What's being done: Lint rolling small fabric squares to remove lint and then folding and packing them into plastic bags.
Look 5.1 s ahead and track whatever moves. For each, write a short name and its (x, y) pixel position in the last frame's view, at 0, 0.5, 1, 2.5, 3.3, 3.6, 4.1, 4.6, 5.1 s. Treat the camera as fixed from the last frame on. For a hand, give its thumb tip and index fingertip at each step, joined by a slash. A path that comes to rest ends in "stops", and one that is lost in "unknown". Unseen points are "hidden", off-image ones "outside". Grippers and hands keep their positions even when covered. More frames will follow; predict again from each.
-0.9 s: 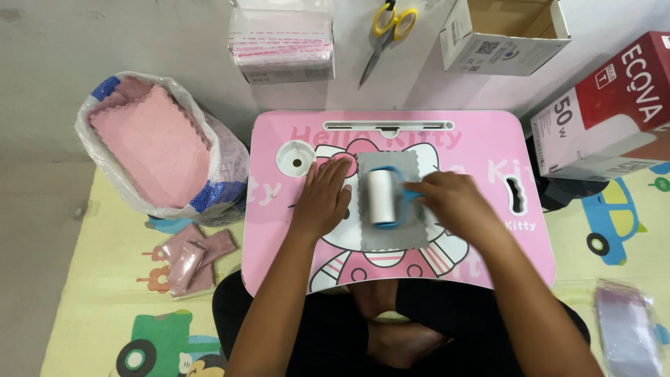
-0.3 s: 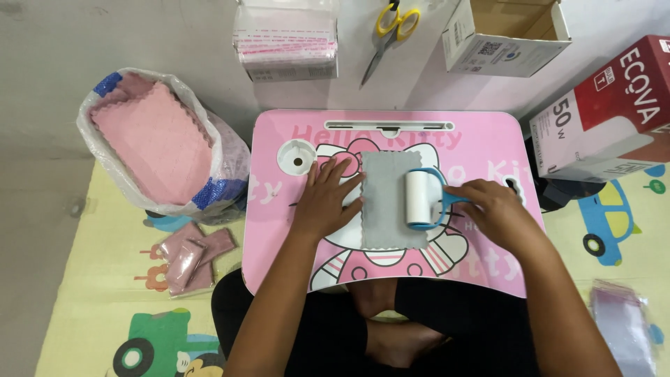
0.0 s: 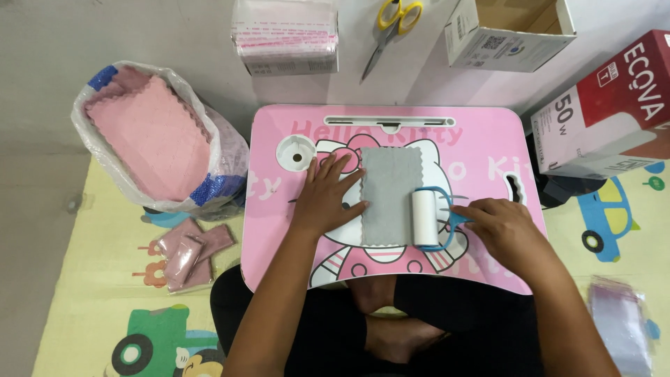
blue-handled lint roller: (439, 218) (390, 216) (408, 217) (418, 214) (394, 187) (438, 178) (378, 160) (439, 161) (376, 163)
left hand: (367, 203)/(364, 171) (359, 191)/(360, 170) (359, 189)/(360, 169) (363, 199)/(362, 172) (356, 193)/(354, 164) (364, 202)/(359, 167) (364, 203)/(349, 152) (363, 204)/(355, 161) (363, 201)/(347, 150)
right hand: (465, 229)/(453, 210) (416, 223)/(402, 211) (437, 226)/(422, 215) (445, 223)/(431, 210) (419, 191)/(404, 179) (466, 184)/(454, 170) (405, 160)/(389, 151) (466, 165)/(454, 151) (402, 162)/(388, 154)

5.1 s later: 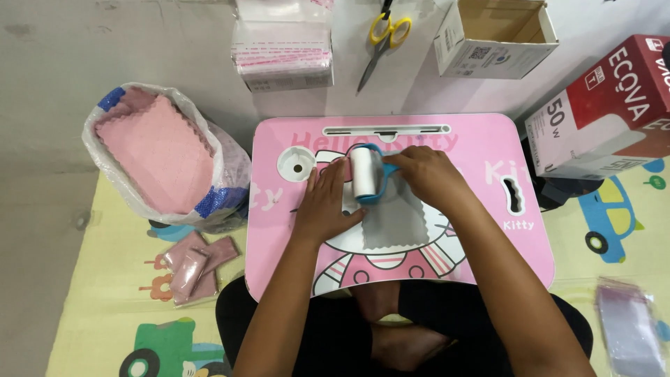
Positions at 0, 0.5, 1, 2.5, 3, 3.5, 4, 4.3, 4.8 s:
blue-handled lint roller: (376, 172) (423, 174) (406, 206) (382, 172) (393, 258) (462, 156) (462, 159) stops
left hand: (364, 210)/(346, 160) (365, 212)/(360, 177) (363, 211)/(359, 179) (347, 191)/(345, 164) (351, 192)/(355, 172) (368, 214)/(359, 179) (365, 213)/(358, 177) (362, 224)/(362, 210) (360, 253)/(354, 250)
right hand: (401, 171)/(387, 163) (452, 188)/(439, 165) (404, 231)/(407, 211) (381, 189)/(388, 174) (394, 283)/(398, 266) (455, 176)/(467, 163) (446, 195)/(461, 184) (406, 250)/(407, 241) (405, 251)/(408, 241)

